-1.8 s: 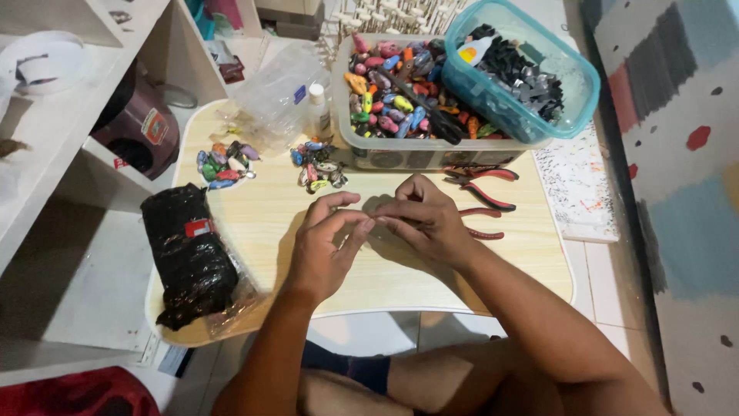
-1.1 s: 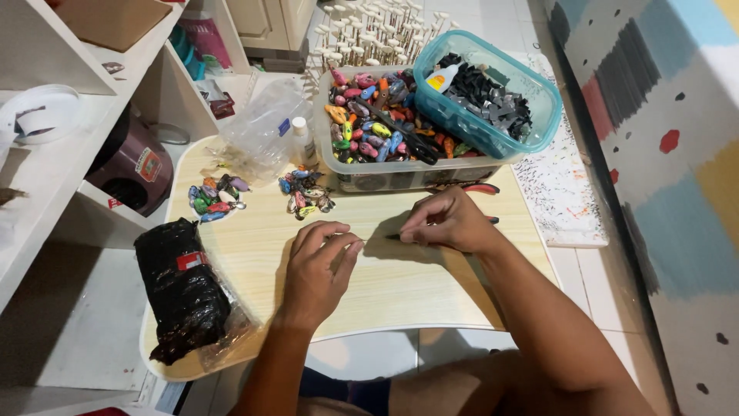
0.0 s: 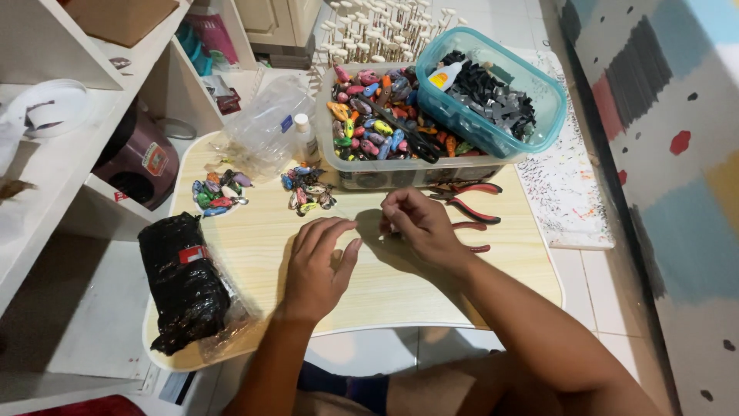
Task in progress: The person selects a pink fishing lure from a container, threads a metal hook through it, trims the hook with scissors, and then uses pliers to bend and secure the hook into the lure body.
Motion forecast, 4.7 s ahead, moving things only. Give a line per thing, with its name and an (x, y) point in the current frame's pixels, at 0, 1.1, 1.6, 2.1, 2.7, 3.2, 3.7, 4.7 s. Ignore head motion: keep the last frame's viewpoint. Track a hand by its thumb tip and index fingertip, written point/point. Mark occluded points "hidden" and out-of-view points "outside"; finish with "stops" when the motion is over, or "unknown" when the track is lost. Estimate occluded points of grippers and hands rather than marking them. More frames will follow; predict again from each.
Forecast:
left hand: (358, 242)/(356, 223) (356, 141)/(360, 138) (360, 144)/(349, 146) (363, 148)/(356, 144) (363, 148)/(351, 151) (359, 152)/(360, 147) (357, 151)/(360, 147) (359, 116)/(351, 114)
right hand: (385, 212)/(381, 209) (388, 218)/(386, 221) (397, 215)/(393, 215) (402, 216)/(397, 216) stops

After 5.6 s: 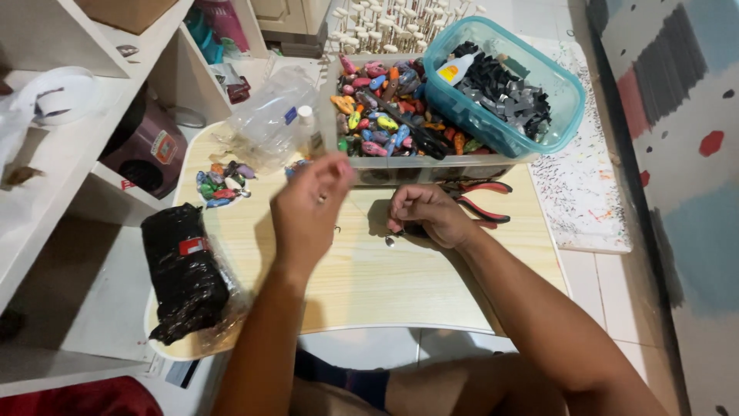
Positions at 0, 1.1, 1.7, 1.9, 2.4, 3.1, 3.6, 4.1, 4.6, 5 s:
pink soft fishing lure: (344, 169) (346, 224) (363, 228) (366, 234) (363, 249) (375, 241) (361, 248) (354, 235) (349, 236) (354, 234)
thin metal wire with spinner blade: (388, 232) hidden (357, 211) stops
left hand: (351, 177)/(342, 158) (350, 233)/(345, 212) (356, 239)/(352, 234) (356, 244)/(353, 239) (361, 258)/(353, 266) (364, 266)/(356, 265) (363, 254)/(355, 255) (355, 243)/(351, 222) stops
right hand: (400, 212)/(395, 212) (374, 211)/(377, 205) (362, 240)/(357, 228) (361, 242)/(358, 235) (367, 252)/(365, 249) (385, 222)/(388, 231) (363, 244)/(362, 245) (363, 240)/(359, 224) stops

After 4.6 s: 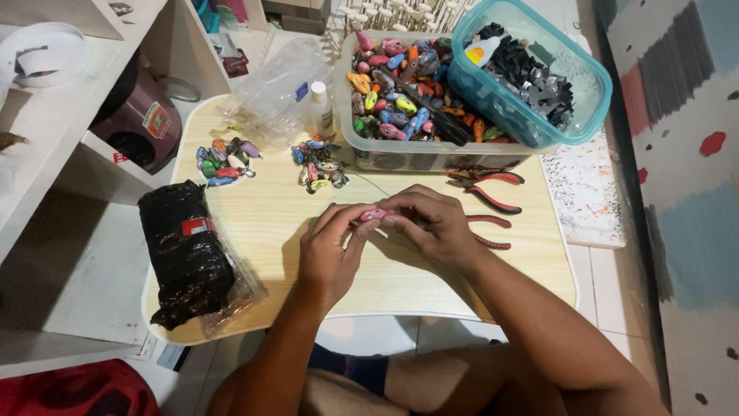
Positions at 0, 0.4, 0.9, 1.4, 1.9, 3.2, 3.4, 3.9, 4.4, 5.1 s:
pink soft fishing lure: (372, 215) (378, 213) (378, 217) (389, 214) (392, 205) (392, 216) (393, 224) stops
left hand: (376, 220)/(375, 206) (382, 222)/(379, 201) (380, 222)/(377, 210) (374, 224)/(370, 221) (384, 228)/(376, 193) (390, 227)/(382, 216) (394, 234)/(380, 230) (388, 232)/(382, 239) (387, 228)/(377, 239) (391, 233)/(392, 222)
right hand: (384, 219)/(381, 208) (385, 220)/(384, 203) (385, 217)/(383, 211) (405, 206)/(406, 206) (399, 208)/(397, 202) (391, 222)/(386, 214) (391, 226)/(389, 223) (404, 210)/(403, 212) (393, 225)/(389, 224) (397, 232)/(393, 227)

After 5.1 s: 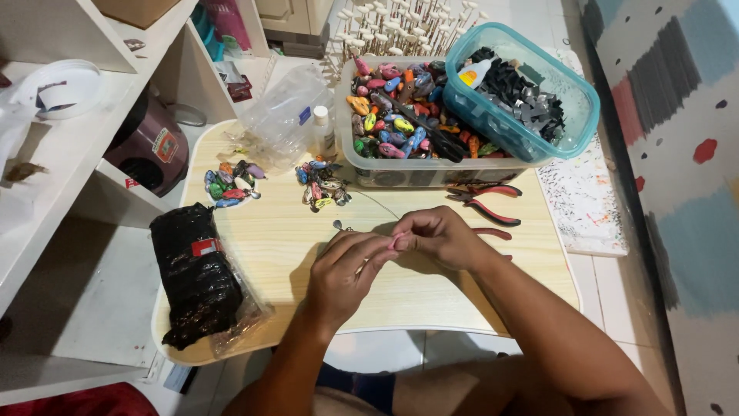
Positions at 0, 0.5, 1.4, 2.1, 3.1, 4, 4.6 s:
pink soft fishing lure: (396, 240) (398, 245) (396, 236) (382, 229) stops
left hand: (391, 248)/(391, 237) (395, 249)/(393, 243) (400, 239)/(392, 228) (378, 235)/(376, 218) (369, 234)/(379, 214) (388, 241)/(382, 215) (388, 244)/(378, 218)
right hand: (398, 247)/(393, 242) (395, 250)/(392, 247) (400, 236)/(395, 237) (390, 253)/(388, 225) (384, 246)/(394, 228) (390, 231)/(390, 225) (393, 219)/(390, 224)

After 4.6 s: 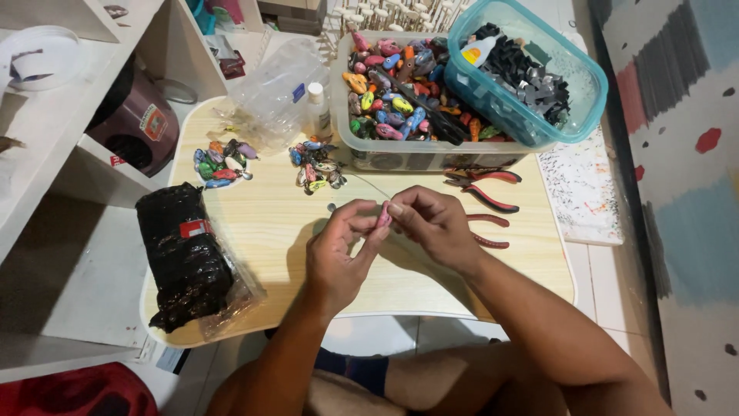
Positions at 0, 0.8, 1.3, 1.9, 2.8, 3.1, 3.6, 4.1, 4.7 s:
pink soft fishing lure: (385, 215) (381, 218) (387, 213) (382, 214) (382, 214) (374, 215) (370, 208) (366, 215) (361, 209)
left hand: (385, 232)/(375, 204) (383, 226)/(380, 208) (375, 224)/(375, 215) (386, 224)/(377, 205) (394, 230)/(378, 207) (381, 224)/(364, 214) (361, 214)/(362, 193) (363, 215)/(357, 205) (358, 213)/(354, 193)
right hand: (392, 205)/(388, 211) (391, 218)/(388, 210) (404, 210)/(401, 207) (396, 214)/(392, 206) (395, 213)/(390, 202) (436, 165)/(444, 151) (462, 142)/(465, 134) (460, 150)/(473, 148) (458, 164)/(471, 153)

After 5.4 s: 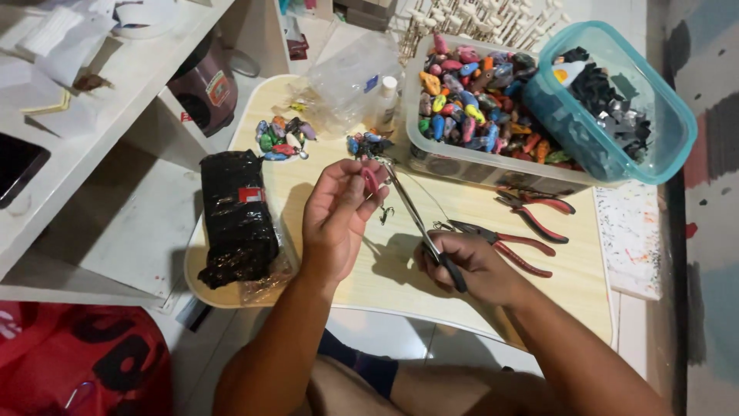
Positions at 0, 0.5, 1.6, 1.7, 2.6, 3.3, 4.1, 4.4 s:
pink soft fishing lure: (369, 179) (361, 178) stops
black-handled scissors: (425, 236) (411, 238) (413, 235) (411, 233) (409, 232) (411, 232) (422, 236) (421, 236)
left hand: (357, 181)/(360, 161) (350, 184)/(357, 156) (349, 180)/(356, 156) (349, 180)/(356, 157) (350, 180)/(356, 158) (349, 181)/(354, 159) (344, 179)/(343, 148) (350, 182)/(354, 159)
right hand: (433, 273)/(436, 280) (427, 274)/(434, 281) (423, 268)/(433, 272) (422, 268)/(433, 270) (419, 266)/(430, 268) (421, 267)/(434, 269) (442, 270)/(442, 272) (440, 269)/(440, 275)

